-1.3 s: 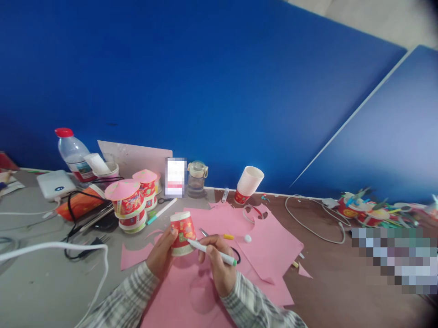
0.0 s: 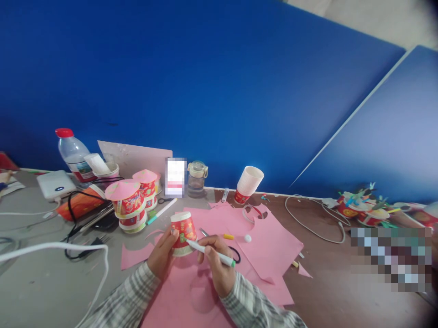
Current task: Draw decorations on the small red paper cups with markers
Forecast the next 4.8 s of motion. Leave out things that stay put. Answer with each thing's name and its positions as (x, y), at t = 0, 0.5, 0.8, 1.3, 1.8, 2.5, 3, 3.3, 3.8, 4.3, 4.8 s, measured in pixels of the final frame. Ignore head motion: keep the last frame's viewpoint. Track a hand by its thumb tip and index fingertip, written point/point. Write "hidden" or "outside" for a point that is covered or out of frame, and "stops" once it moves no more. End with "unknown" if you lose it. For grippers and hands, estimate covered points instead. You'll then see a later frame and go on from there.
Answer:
right hand: (208, 246)/(199, 245) (209, 244)/(201, 244) (212, 242)/(204, 242) (214, 239)/(206, 238) (214, 239)/(205, 239) (214, 239)/(206, 240) (213, 239)/(205, 240) (212, 241)/(204, 241) stops

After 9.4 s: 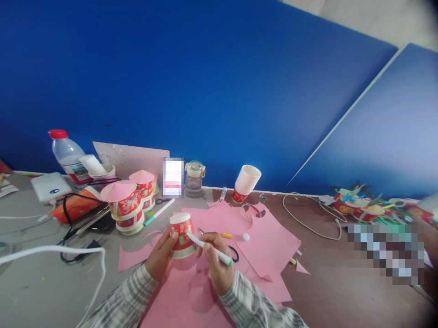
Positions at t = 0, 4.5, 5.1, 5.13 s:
left hand: (177, 234)/(183, 222) (179, 243)/(184, 229) stops

